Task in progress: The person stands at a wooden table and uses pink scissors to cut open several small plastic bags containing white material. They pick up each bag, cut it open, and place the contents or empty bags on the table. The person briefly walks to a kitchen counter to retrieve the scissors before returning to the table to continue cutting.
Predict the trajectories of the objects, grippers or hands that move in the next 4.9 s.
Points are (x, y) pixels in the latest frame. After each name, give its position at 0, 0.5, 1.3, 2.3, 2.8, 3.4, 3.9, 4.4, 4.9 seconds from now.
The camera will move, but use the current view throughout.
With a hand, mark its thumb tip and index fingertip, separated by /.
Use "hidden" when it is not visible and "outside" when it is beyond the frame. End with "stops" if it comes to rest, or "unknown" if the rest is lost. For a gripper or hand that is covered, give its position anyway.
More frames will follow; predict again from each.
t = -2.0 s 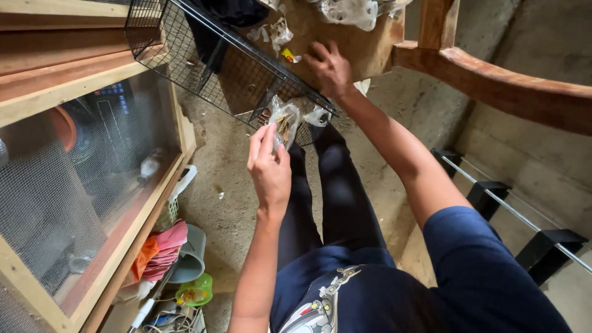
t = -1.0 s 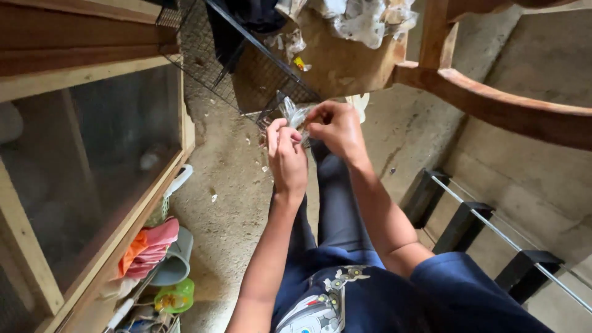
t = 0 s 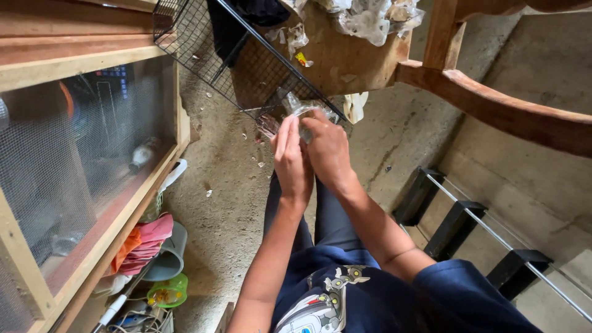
clear plastic bag with brownish pieces: (298, 111) (300, 112) (297, 118) (297, 130) (219, 152) (265, 146) (266, 146) (292, 129) (304, 116)
small clear plastic bag with white pieces: hidden hidden hidden hidden hidden (391, 27) (404, 47) (392, 46) (432, 57)
left hand: (298, 141)/(296, 117) (294, 138)/(295, 114) (283, 137)/(286, 117) (286, 151)/(283, 128) (222, 178)/(205, 160) (260, 171)/(250, 151) (258, 174)/(250, 154) (287, 150)/(289, 132) (303, 130)/(311, 110)
right hand: (302, 138)/(301, 124) (307, 121)/(310, 122) (339, 73)/(338, 63) (308, 135)/(310, 121) (391, 59)/(397, 44) (376, 25)/(379, 31) (385, 31)/(385, 17) (395, 51)/(390, 37) (418, 58)/(402, 44)

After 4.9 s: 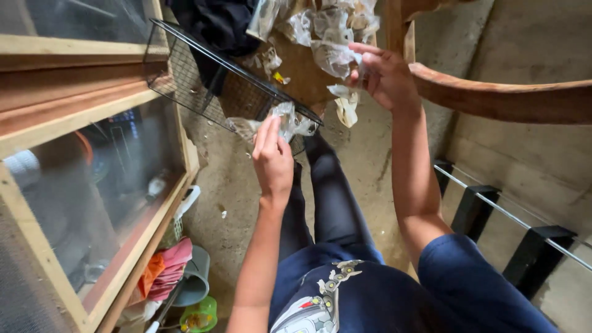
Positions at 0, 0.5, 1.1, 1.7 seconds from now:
clear plastic bag with brownish pieces: (273, 125) (285, 129) (298, 137) (295, 145)
small clear plastic bag with white pieces: (333, 57) (356, 56) (332, 64) (352, 80)
left hand: (275, 137)/(278, 118) (279, 152)/(282, 131) (289, 164)/(294, 140) (287, 171)/(290, 144)
right hand: (365, 57)/(350, 47) (359, 66)/(352, 51) (321, 67)/(329, 43) (365, 165)/(366, 161)

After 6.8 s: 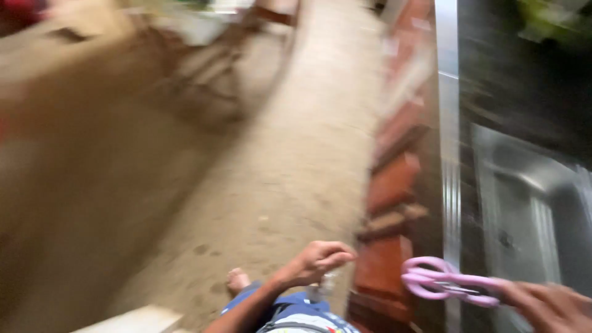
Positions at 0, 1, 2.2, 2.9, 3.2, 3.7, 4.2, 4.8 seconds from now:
pink scissors: (458, 285) outside outside outside outside outside outside outside
clear plastic bag with brownish pieces: (321, 285) outside outside outside outside outside outside outside
left hand: (349, 256)/(354, 259) outside outside outside outside outside outside outside
right hand: (518, 307)/(497, 284) outside outside outside outside outside outside outside

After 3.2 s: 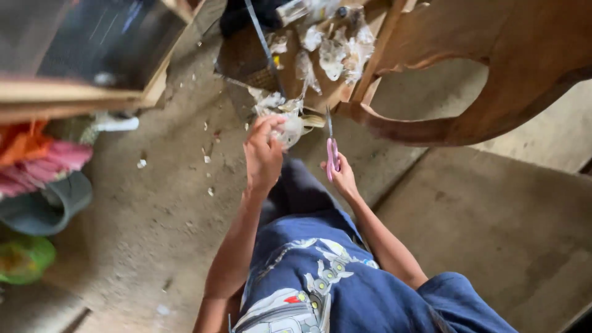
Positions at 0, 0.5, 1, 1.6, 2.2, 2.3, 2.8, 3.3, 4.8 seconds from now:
pink scissors: (331, 148) (328, 134) (326, 138) (333, 148) (333, 149) (330, 152) (321, 134) (312, 132) (320, 118)
clear plastic bag with brownish pieces: (287, 128) (296, 38) (311, 24) (316, 38) stops
small clear plastic bag with white pieces: (306, 72) (306, 72) (306, 72) (321, 97) (321, 103) (320, 106) (310, 110) (308, 117) (319, 120)
left hand: (273, 142)/(284, 122) (286, 54)/(294, 30) (297, 41)/(301, 23) (316, 88)/(315, 90) (311, 117)/(301, 112) (308, 119)/(300, 116) (289, 117)/(289, 122) (288, 126)/(287, 128) (304, 116)/(305, 116)
right hand: (321, 164)/(331, 154) (322, 147)/(332, 142) (320, 148)/(322, 147) (326, 157)/(332, 155) (328, 162)/(332, 155) (325, 164)/(328, 157) (327, 145)/(322, 148) (318, 143)/(310, 141) (321, 127)/(317, 134)

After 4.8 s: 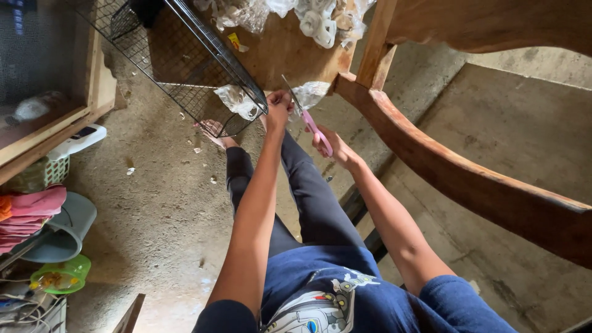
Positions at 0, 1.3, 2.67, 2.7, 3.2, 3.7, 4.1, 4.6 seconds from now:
pink scissors: (307, 118) (327, 136) (323, 149) (324, 150) (310, 142) (306, 144) (316, 143) (311, 132)
small clear plastic bag with white pieces: (308, 95) hidden (316, 74) stops
knotted clear plastic bag with tan contents: (350, 20) (312, 6) (193, 95) (192, 104) (217, 72) (240, 82) (278, 76) (298, 70)
left hand: (288, 95)/(289, 94) (306, 40)/(324, 24) (166, 79)/(153, 73) (157, 90)/(144, 85) (188, 86)/(190, 92) (230, 102)/(231, 106) (253, 87)/(263, 86) (280, 62)/(274, 45)
right hand: (311, 133)/(307, 139) (328, 160)/(321, 141) (323, 164)/(327, 147) (323, 165)/(326, 149) (309, 165)/(315, 150) (297, 175)/(312, 150) (313, 181)/(317, 143) (325, 164)/(303, 134)

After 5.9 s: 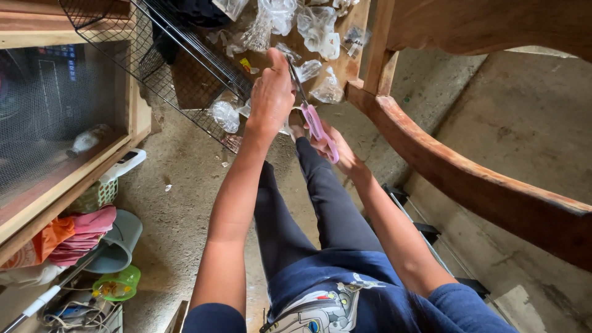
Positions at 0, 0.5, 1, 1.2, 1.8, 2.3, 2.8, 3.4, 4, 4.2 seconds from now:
pink scissors: (309, 113) (310, 115) (327, 117) (332, 122) (325, 134) (330, 149) (300, 94) (338, 93) (309, 144) (306, 142)
knotted clear plastic bag with tan contents: (302, 72) (290, 63) (211, 113) (195, 150) (218, 122) (232, 111) (246, 115) (260, 113) (269, 90) (275, 98)
left hand: (285, 82)/(280, 61) (286, 81)/(279, 56) (201, 121)/(203, 120) (184, 146)/(182, 153) (235, 123)/(218, 119) (230, 115)/(225, 123) (284, 136)/(262, 107) (250, 116)/(252, 118) (260, 95)/(265, 94) (268, 101)/(273, 103)
right hand: (316, 138)/(306, 128) (310, 143)/(309, 128) (325, 145)/(326, 131) (330, 148)/(331, 135) (321, 157)/(324, 146) (319, 167)/(328, 147) (262, 148)/(281, 114) (304, 132)/(319, 110) (323, 184)/(303, 158) (318, 179)/(304, 160)

